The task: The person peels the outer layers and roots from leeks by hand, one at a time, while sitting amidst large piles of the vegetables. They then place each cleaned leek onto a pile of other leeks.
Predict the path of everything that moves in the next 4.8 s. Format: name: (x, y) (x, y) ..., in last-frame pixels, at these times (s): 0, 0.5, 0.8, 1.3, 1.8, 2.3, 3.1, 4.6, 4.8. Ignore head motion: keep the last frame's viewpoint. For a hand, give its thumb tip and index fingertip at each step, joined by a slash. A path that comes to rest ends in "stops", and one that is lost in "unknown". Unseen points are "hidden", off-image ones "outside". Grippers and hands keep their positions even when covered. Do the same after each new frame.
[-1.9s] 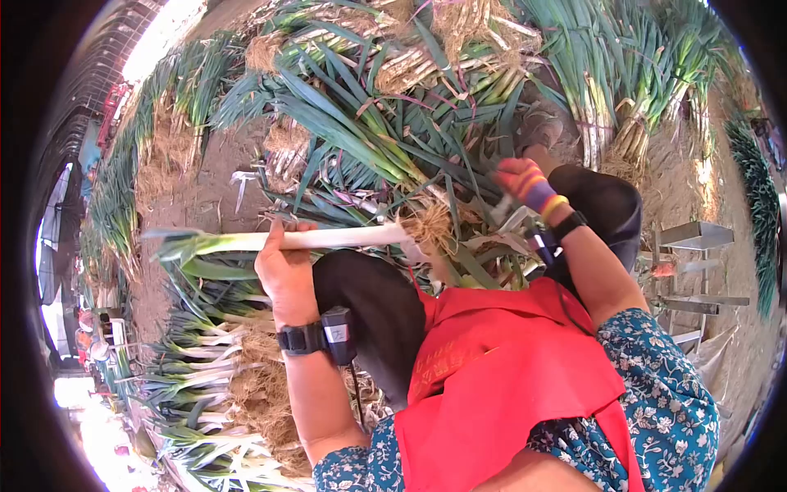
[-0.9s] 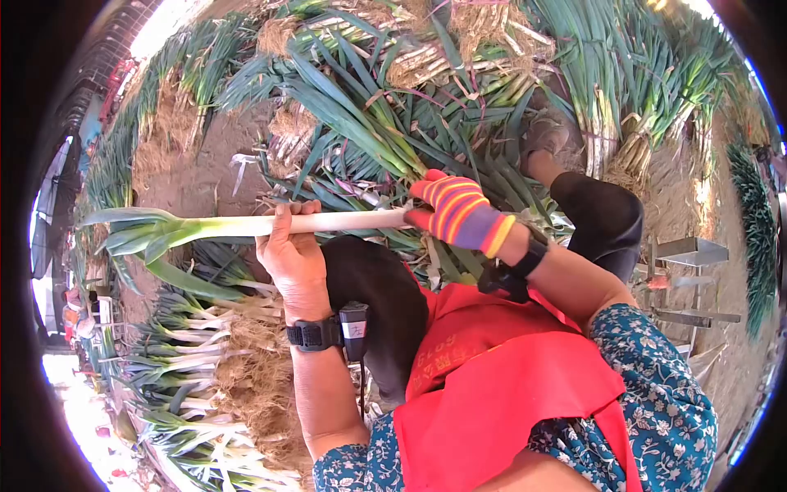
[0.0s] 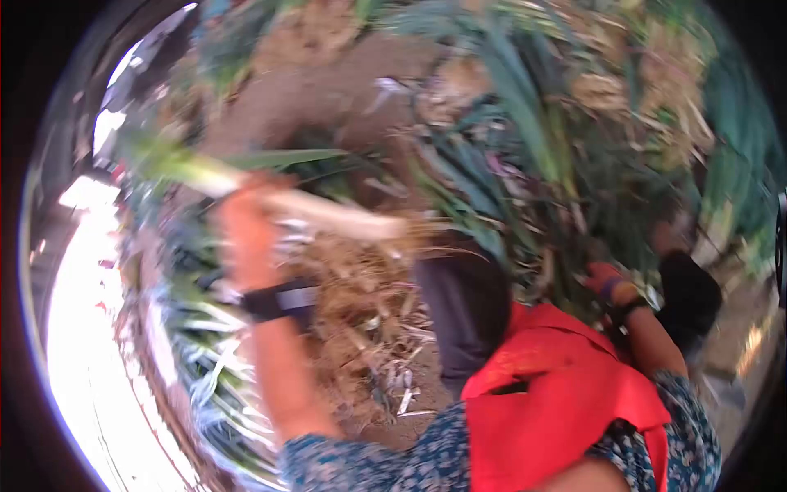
long leafy leek: hidden (557, 168) (549, 171) (610, 160) (600, 155) (532, 150) (568, 143) (568, 164) (583, 167)
left hand: (264, 201)/(273, 188) (510, 159)/(514, 158) (587, 160)/(587, 162) (594, 152)/(589, 153) (609, 149)/(602, 134) (552, 136)/(542, 127) (594, 142)/(578, 124) (596, 166)/(589, 162) (598, 168)/(593, 165)
right hand: (585, 283)/(585, 270) (588, 217)/(591, 207) (575, 219)/(585, 210) (626, 227)/(620, 223) (624, 198)/(629, 163) (621, 291)/(627, 280) (592, 254)/(596, 236) (624, 187)/(624, 178) (621, 203)/(629, 187)

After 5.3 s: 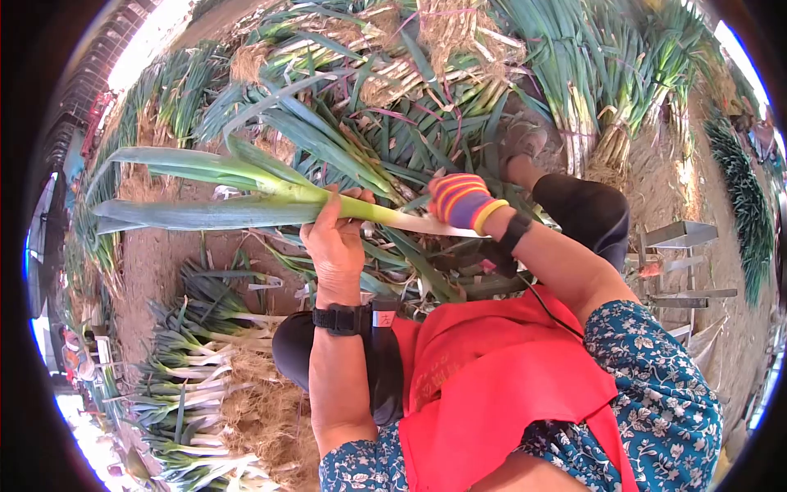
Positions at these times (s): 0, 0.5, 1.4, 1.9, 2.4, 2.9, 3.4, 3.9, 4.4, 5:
long leafy leek: (330, 203) (293, 250) (322, 213) (331, 216) (322, 219) (266, 256) (149, 354) hidden hidden hidden
thick leek with curved base: (366, 175) (366, 175) (366, 175) (366, 175) (366, 175) (366, 175) (366, 175) (359, 171) (372, 146) (435, 105)
left hand: (332, 195)/(335, 187) (240, 239)/(255, 229) (324, 199)/(331, 197) (361, 203)/(359, 199) (335, 206)/(338, 201) (299, 242)/(302, 238) (145, 362)/(150, 349) (233, 300)/(231, 291) (363, 178)/(369, 177) (413, 140)/(401, 132)
right hand: (437, 203)/(441, 201) (493, 204)/(490, 183) (412, 204)/(413, 169) (416, 182)/(425, 176) (469, 183)/(480, 188) (472, 211)/(470, 193) (457, 283)/(452, 261) (419, 240)/(421, 232) (419, 225)/(430, 223) (483, 251)/(481, 237)

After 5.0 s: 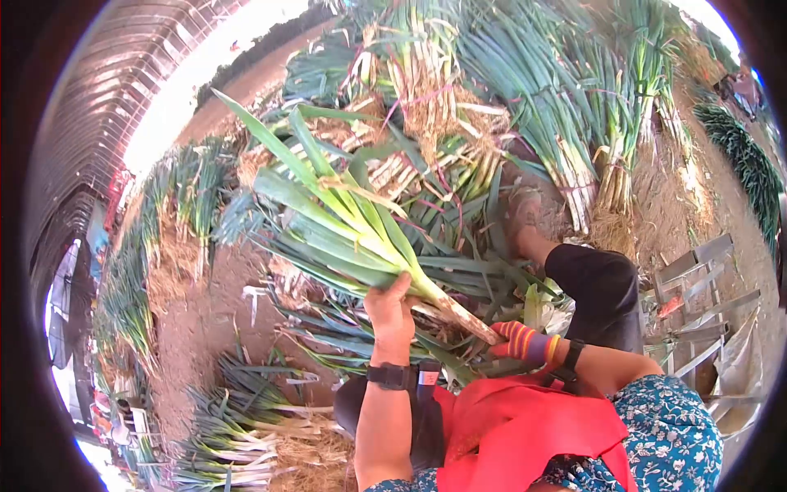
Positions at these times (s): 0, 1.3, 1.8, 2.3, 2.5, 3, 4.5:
thick leek with curved base: (406, 273) (357, 312) (379, 349) (354, 357) (338, 355) (355, 343) (352, 331)
left hand: (406, 274)/(395, 264) (335, 320)/(330, 301) (366, 365)/(359, 341) (341, 353)/(329, 345) (318, 366)/(303, 359) (346, 363)/(337, 348) (399, 363)/(386, 335)
right hand: (490, 351)/(488, 336) (470, 372)/(468, 347) (386, 378)/(363, 360) (446, 442)/(435, 429) (496, 347)/(502, 330) (452, 363)/(450, 343) (451, 342)/(456, 315)

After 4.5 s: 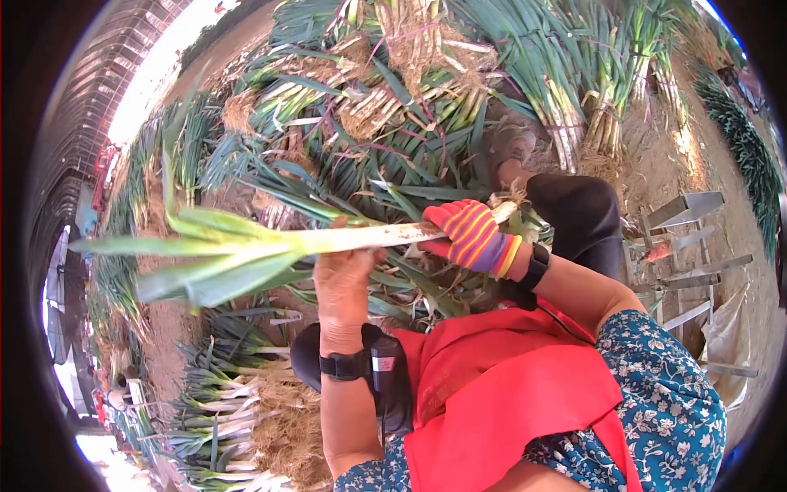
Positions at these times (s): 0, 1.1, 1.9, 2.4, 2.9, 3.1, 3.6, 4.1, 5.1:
thick leek with curved base: (326, 240) (338, 266) (323, 282) (309, 274) (305, 266) (310, 268) (303, 271) (306, 262) (308, 275)
left hand: (366, 252)/(354, 226) (328, 257)/(347, 251) (299, 281)/(313, 278) (259, 292)/(277, 284) (267, 272)/(281, 270) (268, 274)/(283, 272) (310, 263)/(316, 256) (315, 255)/(321, 249) (323, 268)/(328, 264)
right hand: (425, 245)/(430, 215) (420, 327)/(424, 310) (522, 181)/(528, 170) (416, 243)/(416, 249) (446, 278)/(434, 261) (396, 248)/(373, 213) (380, 257)/(373, 240) (428, 289)/(431, 285) (516, 226)/(511, 219)

